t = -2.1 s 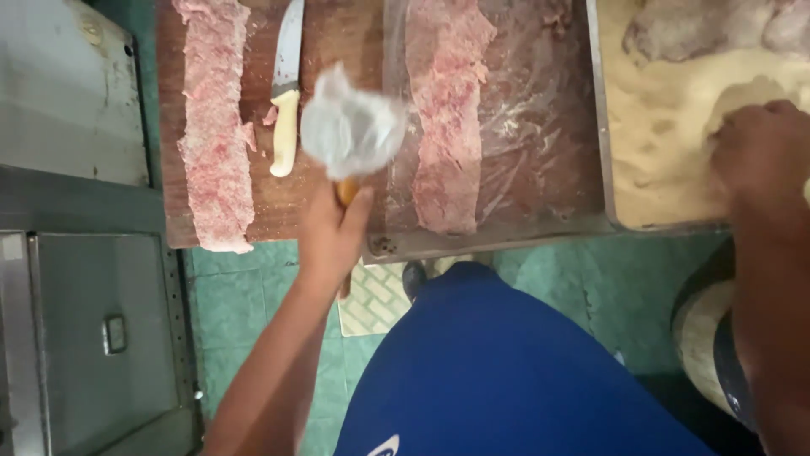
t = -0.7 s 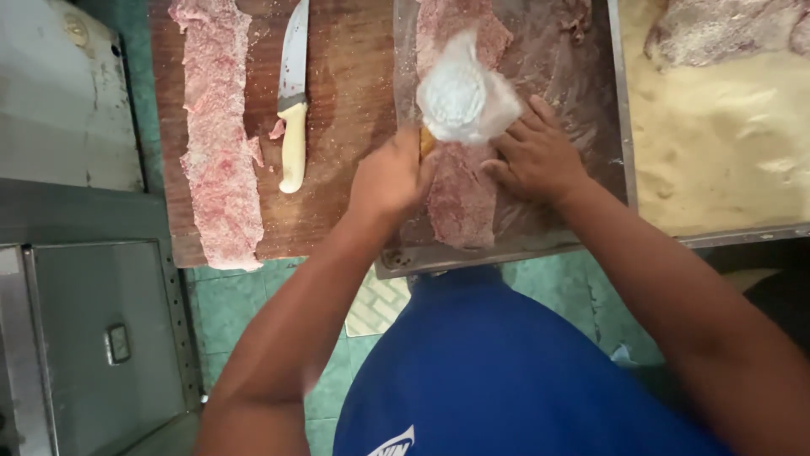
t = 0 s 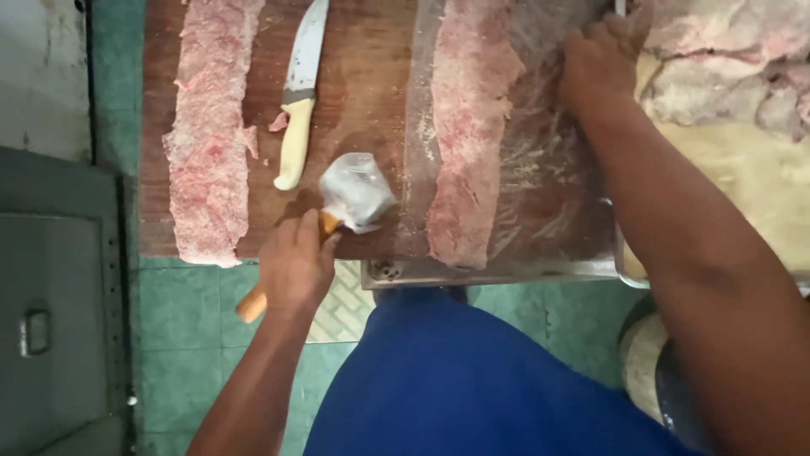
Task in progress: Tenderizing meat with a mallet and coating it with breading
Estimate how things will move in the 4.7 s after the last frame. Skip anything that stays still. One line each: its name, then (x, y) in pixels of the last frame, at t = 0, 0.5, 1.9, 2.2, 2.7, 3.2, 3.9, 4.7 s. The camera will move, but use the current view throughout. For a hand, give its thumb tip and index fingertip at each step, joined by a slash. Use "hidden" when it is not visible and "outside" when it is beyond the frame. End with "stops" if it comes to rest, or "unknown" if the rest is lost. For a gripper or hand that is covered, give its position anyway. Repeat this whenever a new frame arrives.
wooden-handled mallet with plastic-wrapped head: (332, 218) (338, 197) stops
knife with cream handle: (300, 94) (298, 90) (516, 95) (512, 85) (513, 85) (291, 81) (271, 86) (271, 86)
triangular pink meat scrap: hidden hidden hidden hidden (556, 40) (511, 53) (360, 83) (360, 83)
left hand: (334, 234)/(312, 210) (314, 149)/(286, 124) (514, 140)/(502, 114) (516, 135)/(496, 96) (516, 134)/(498, 96) (302, 137)/(279, 97) (297, 154)/(284, 131) (533, 166)/(517, 122)
right hand: (569, 66)/(573, 49) (514, 69)/(532, 68) (528, 54)/(521, 57) (524, 73)/(521, 76) (569, 22)/(569, 8) (521, 48)/(507, 44) (431, 78)/(424, 68) (542, 125)/(536, 113)

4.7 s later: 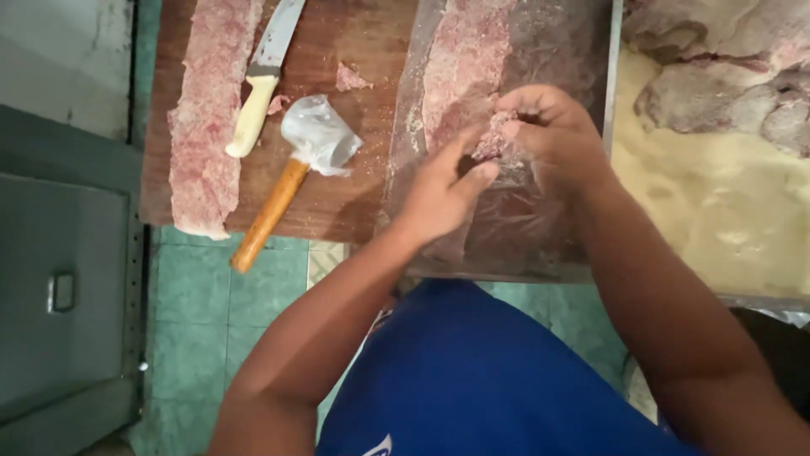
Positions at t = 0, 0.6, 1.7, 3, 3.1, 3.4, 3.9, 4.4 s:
wooden-handled mallet with plastic-wrapped head: (300, 162) (300, 162) (234, 80) (220, 86) stops
knife with cream handle: (265, 68) (265, 68) (265, 68) (338, 172) (342, 155) (316, 239) (264, 150) (264, 135)
ragged red meat trimming: (496, 136) (498, 166) (344, 140) (347, 130) (347, 129) (346, 146) (353, 140) (358, 151)
left hand: (491, 166)/(481, 122) (483, 191)/(482, 183) (236, 109)/(215, 79) (330, 228)/(315, 211) (332, 208)/(325, 198) (303, 286)/(294, 277) (279, 192)/(264, 179) (329, 149)/(328, 153)
right hand: (507, 126)/(501, 114) (502, 149)/(515, 133) (356, 156)/(347, 142) (358, 152)/(360, 139) (359, 151)/(360, 139) (359, 146)/(364, 140) (359, 146)/(355, 131) (350, 151)/(366, 144)

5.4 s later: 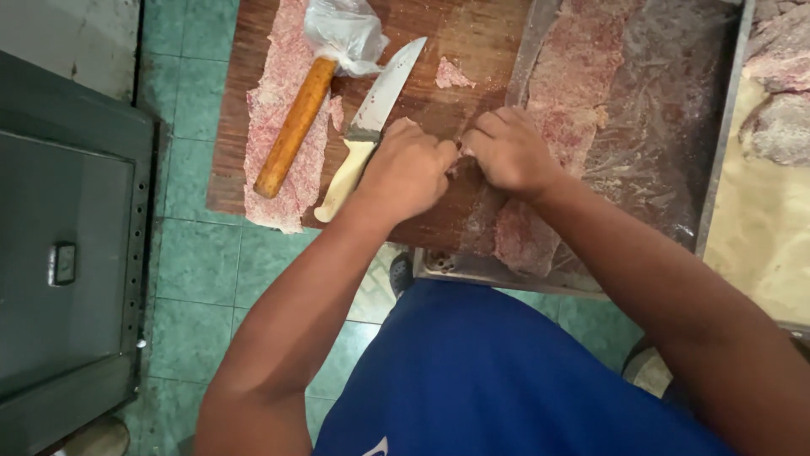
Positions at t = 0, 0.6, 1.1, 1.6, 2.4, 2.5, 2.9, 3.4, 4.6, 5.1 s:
wooden-handled mallet with plastic-wrapped head: (323, 68) (323, 68) (323, 68) (323, 68) (323, 68) (323, 68) (327, 64) (459, 128) (435, 214) (408, 240)
ragged red meat trimming: (461, 152) (439, 146) (521, 152) (537, 163) (531, 173) (531, 171) (521, 197) hidden hidden hidden
left hand: (445, 167)/(437, 165) (443, 157)/(442, 152) (513, 167)/(518, 158) (548, 197)/(541, 190) (537, 229)/(543, 201) (537, 229)/(544, 201) (320, 120)/(298, 85) (482, 164)/(457, 150) (441, 241)/(420, 246) (410, 264)/(403, 246)
right hand: (468, 148)/(476, 146) (462, 113)/(436, 102) (548, 143)/(533, 137) (539, 144)/(518, 146) (543, 137)/(533, 145) (544, 138)/(531, 143) (526, 177)/(529, 166) (503, 232)/(519, 203) (786, 276)/(782, 276) (568, 148)/(572, 171)

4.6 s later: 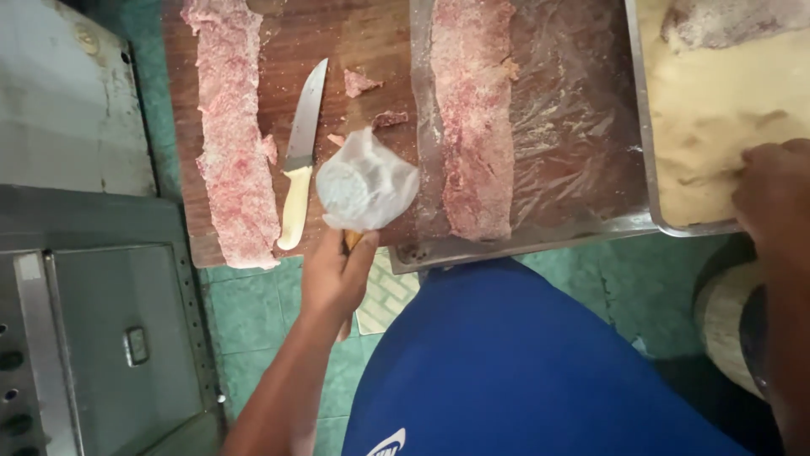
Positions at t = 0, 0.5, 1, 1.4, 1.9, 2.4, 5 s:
wooden-handled mallet with plastic-wrapped head: (358, 215) (344, 245) (442, 181) (452, 109) (395, 142) (453, 178) (351, 170)
left hand: (370, 237)/(360, 247) (351, 266)/(348, 252) (431, 217)/(425, 195) (444, 140)/(426, 135) (404, 175)/(386, 169) (448, 208)/(426, 187) (365, 192)/(336, 167)
right hand: (779, 163)/(776, 164) (469, 115)/(484, 134) (531, 113)/(514, 94) (775, 129)/(778, 145) (541, 133)/(546, 133) (536, 118)/(542, 106) outside

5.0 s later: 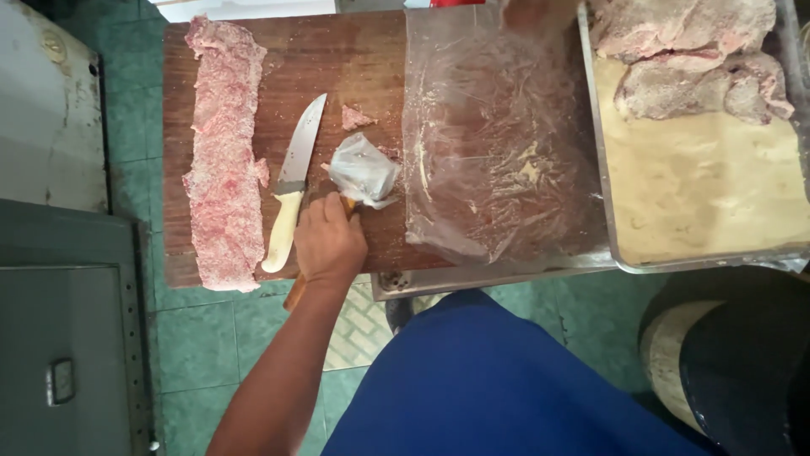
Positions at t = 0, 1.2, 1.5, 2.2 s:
wooden-handled mallet with plastic-wrapped head: (348, 198) (354, 196) (356, 200) (436, 110)
left hand: (359, 219)/(334, 193) (362, 218)/(339, 195) (363, 217)/(341, 198) (444, 142)/(429, 134)
right hand: (575, 22)/(521, 45) (676, 187)/(669, 187) (554, 89)/(559, 108) (536, 50)/(523, 49)

